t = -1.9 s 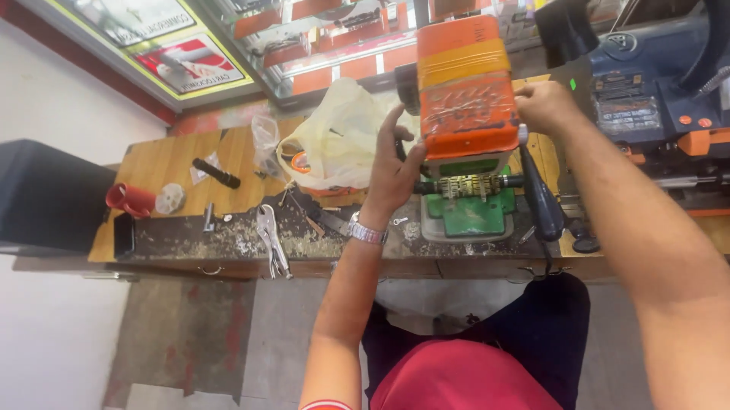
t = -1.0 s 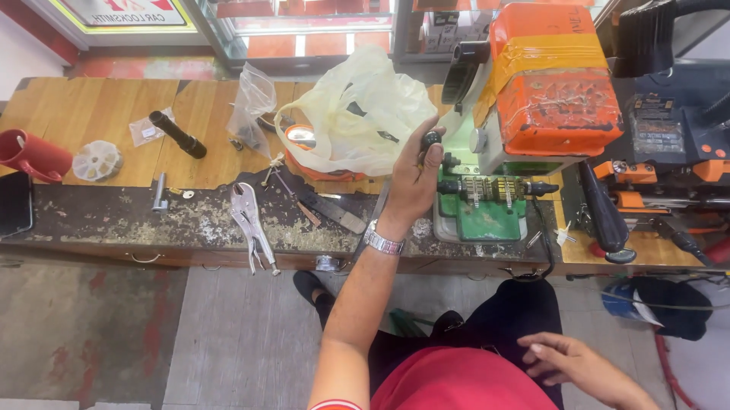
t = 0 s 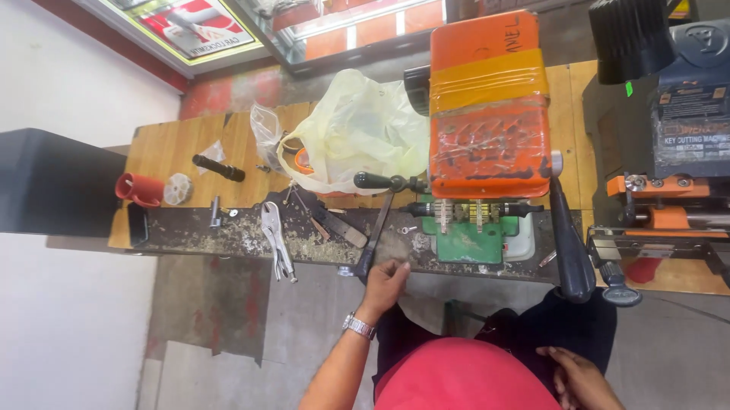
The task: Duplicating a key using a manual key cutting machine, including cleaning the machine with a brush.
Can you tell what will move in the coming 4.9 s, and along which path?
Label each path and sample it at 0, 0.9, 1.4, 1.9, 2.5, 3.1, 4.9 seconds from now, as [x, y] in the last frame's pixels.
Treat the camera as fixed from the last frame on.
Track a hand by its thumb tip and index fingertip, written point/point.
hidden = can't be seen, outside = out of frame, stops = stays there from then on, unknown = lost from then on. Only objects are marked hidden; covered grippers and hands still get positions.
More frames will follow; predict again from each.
left hand: [408, 265]/[403, 282] [406, 257]/[406, 268] [467, 269]/[447, 214] [477, 268]/[455, 220] [415, 341]/[402, 354] [373, 325]/[371, 336] unknown
right hand: [552, 348]/[536, 351] [555, 350]/[536, 349] [562, 359]/[542, 355] [566, 366]/[545, 359] [564, 364]/[543, 358] [557, 365]/[544, 361] outside

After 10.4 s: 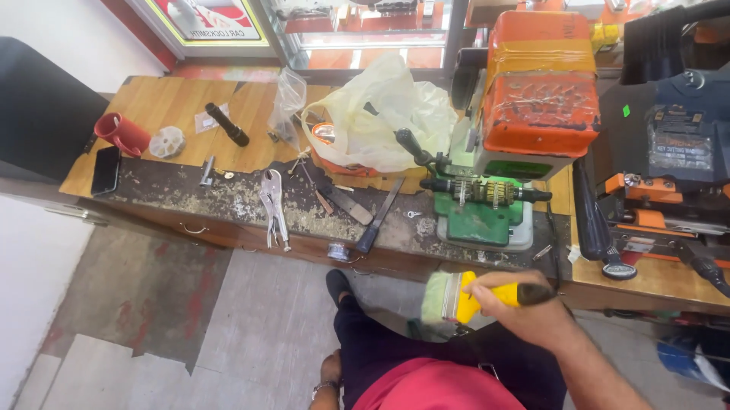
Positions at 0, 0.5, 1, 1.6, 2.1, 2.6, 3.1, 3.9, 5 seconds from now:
yellow-handled paintbrush: [479, 297] [497, 325] [518, 343] [532, 327] [511, 311] [666, 350] [550, 314] [521, 312] hidden
left hand: [345, 348]/[344, 350] [444, 272]/[432, 233] [494, 242]/[467, 185] [455, 267]/[432, 258] [357, 316]/[341, 323] [361, 340]/[349, 328] [345, 351]/[341, 339] [350, 340]/[342, 342] [349, 341]/[343, 340]
right hand: [477, 288]/[471, 293] [495, 322]/[488, 321] [518, 340]/[508, 338] [537, 324]/[525, 321] [521, 314]/[511, 310] [678, 368]/[669, 354] [560, 331]/[552, 316] [531, 313]/[515, 309] unknown

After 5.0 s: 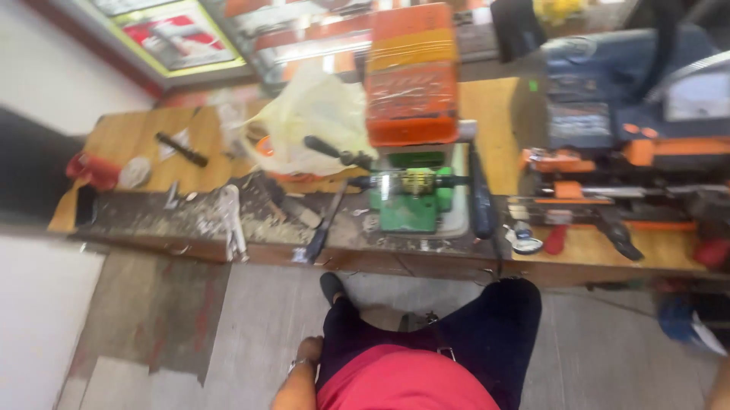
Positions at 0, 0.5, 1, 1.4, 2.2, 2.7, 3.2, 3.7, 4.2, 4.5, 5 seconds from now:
long black feed lever: [481, 196] [481, 196] [481, 196] [481, 196] [471, 188] stops
left hand: [328, 342]/[323, 341] [342, 282]/[343, 288] [332, 113]/[340, 106] [351, 114]/[360, 87] [354, 109]/[363, 74] [354, 110]/[356, 70] stops

